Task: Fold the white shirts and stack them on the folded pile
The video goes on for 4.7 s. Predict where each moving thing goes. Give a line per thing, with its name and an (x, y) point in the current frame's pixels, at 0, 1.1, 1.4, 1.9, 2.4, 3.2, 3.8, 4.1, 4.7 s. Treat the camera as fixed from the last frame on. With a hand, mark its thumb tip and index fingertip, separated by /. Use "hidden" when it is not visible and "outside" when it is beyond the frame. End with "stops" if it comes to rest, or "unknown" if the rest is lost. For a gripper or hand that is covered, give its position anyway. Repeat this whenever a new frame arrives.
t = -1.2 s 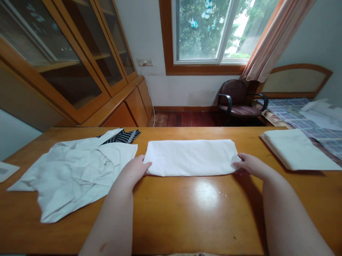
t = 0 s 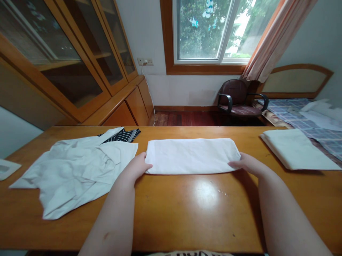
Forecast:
left hand: (151, 165)/(149, 160) (151, 171)/(151, 158) (147, 165)/(146, 157) (177, 162)/(175, 150) (163, 152)/(158, 144) (163, 152)/(157, 143) (202, 156)/(199, 145) (175, 143)/(171, 135) (158, 141)/(156, 135)
right hand: (229, 164)/(229, 160) (230, 162)/(233, 160) (235, 159)/(238, 161) (205, 161)/(204, 149) (213, 152)/(223, 143) (209, 142)/(216, 135) (211, 142)/(218, 135) unknown

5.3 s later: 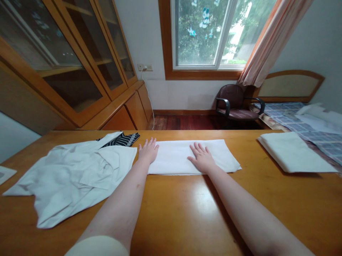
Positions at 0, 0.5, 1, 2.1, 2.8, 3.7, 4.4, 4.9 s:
white shirt: (188, 156) (188, 156) (188, 156) (191, 157) (192, 157) (201, 155) (203, 157) (203, 157)
left hand: (158, 146)/(155, 139) (172, 149)/(171, 142) (160, 163)/(160, 154) (151, 164)/(146, 159) (164, 159)/(159, 156) (182, 171)/(191, 162) (194, 179)/(198, 166) (201, 188)/(207, 175)
right hand: (189, 157)/(191, 146) (209, 153)/(215, 144) (210, 153)/(215, 144) (209, 153)/(215, 144) (209, 154)/(213, 142) (198, 167)/(198, 152) (201, 153)/(199, 157) (200, 158)/(201, 159)

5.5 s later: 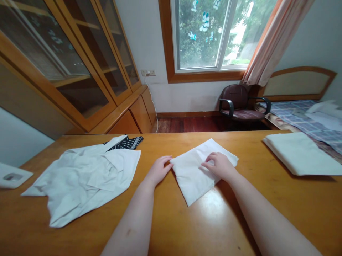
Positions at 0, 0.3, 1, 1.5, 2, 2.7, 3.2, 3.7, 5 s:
white shirt: (202, 169) (202, 170) (199, 166) (199, 165) (197, 162) stops
left hand: (172, 164)/(174, 160) (175, 165)/(175, 164) (183, 167)/(184, 156) (181, 169)/(184, 156) (179, 166)/(179, 158) (179, 166)/(180, 160) (180, 163)/(182, 156) (192, 181)/(183, 158) (193, 178)/(194, 162)
right hand: (202, 166)/(207, 167) (208, 172)/(212, 172) (207, 163)/(207, 163) (209, 158)/(214, 159) (210, 157)/(210, 155) (212, 157)/(211, 158) (196, 175)/(196, 158) (200, 187)/(197, 158) (199, 183)/(198, 156)

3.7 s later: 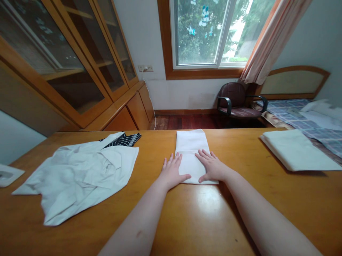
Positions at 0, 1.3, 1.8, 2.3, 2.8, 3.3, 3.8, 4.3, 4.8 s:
white shirt: (193, 157) (193, 157) (193, 157) (194, 157) (194, 157) (193, 152) (191, 149) (188, 154) (188, 159)
left hand: (191, 177)/(182, 155) (192, 174)/(193, 158) (185, 165)/(183, 155) (179, 172)/(179, 151) (178, 167)/(185, 158) (177, 161)/(181, 157) (175, 157)/(177, 157) (173, 156)/(171, 161) (172, 156)/(164, 148)
right hand: (199, 183)/(196, 154) (198, 178)/(197, 152) (198, 167)/(197, 153) (203, 159)/(198, 155) (206, 158)/(199, 155) (206, 167)/(201, 152) (205, 155)/(204, 158) (201, 159)/(204, 158) (202, 157)/(205, 163)

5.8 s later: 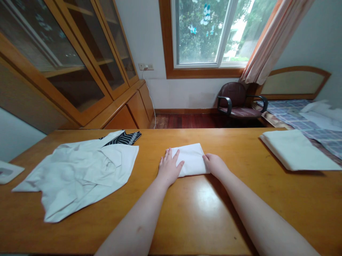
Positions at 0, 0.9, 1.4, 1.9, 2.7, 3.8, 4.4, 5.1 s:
white shirt: (189, 160) (194, 171) (194, 171) (194, 170) (194, 170) (193, 172) (192, 161) (193, 172)
left hand: (183, 161)/(178, 150) (173, 156)/(175, 157) (174, 155)/(175, 157) (174, 155)/(176, 158) (194, 174)/(188, 156) (190, 185)/(183, 155) (177, 162)/(166, 148) (179, 159)/(176, 151)
right hand: (204, 156)/(204, 162) (205, 152)/(206, 154) (207, 150)/(207, 154) (206, 150)/(206, 154) (206, 151)/(205, 150) (205, 187)/(197, 155) (199, 162)/(204, 155) (201, 156)/(205, 162)

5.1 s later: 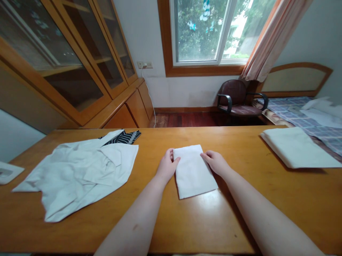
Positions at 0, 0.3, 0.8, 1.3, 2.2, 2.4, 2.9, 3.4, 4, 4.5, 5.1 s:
white shirt: (193, 171) (198, 176) (199, 184) (196, 180) stops
left hand: (179, 157)/(175, 150) (182, 157)/(178, 151) (182, 157)/(184, 156) (181, 155)/(178, 151) (187, 161)/(183, 156) (187, 160)/(183, 156) (192, 168)/(191, 156) (196, 188)/(187, 156) unknown
right hand: (202, 154)/(205, 161) (203, 151)/(201, 154) (203, 157)/(201, 156) (202, 154)/(199, 157) (199, 157)/(200, 151) (199, 155)/(199, 155) (202, 155)/(198, 151) (195, 183)/(192, 154) (198, 192)/(192, 156) (209, 201)/(192, 162) unknown

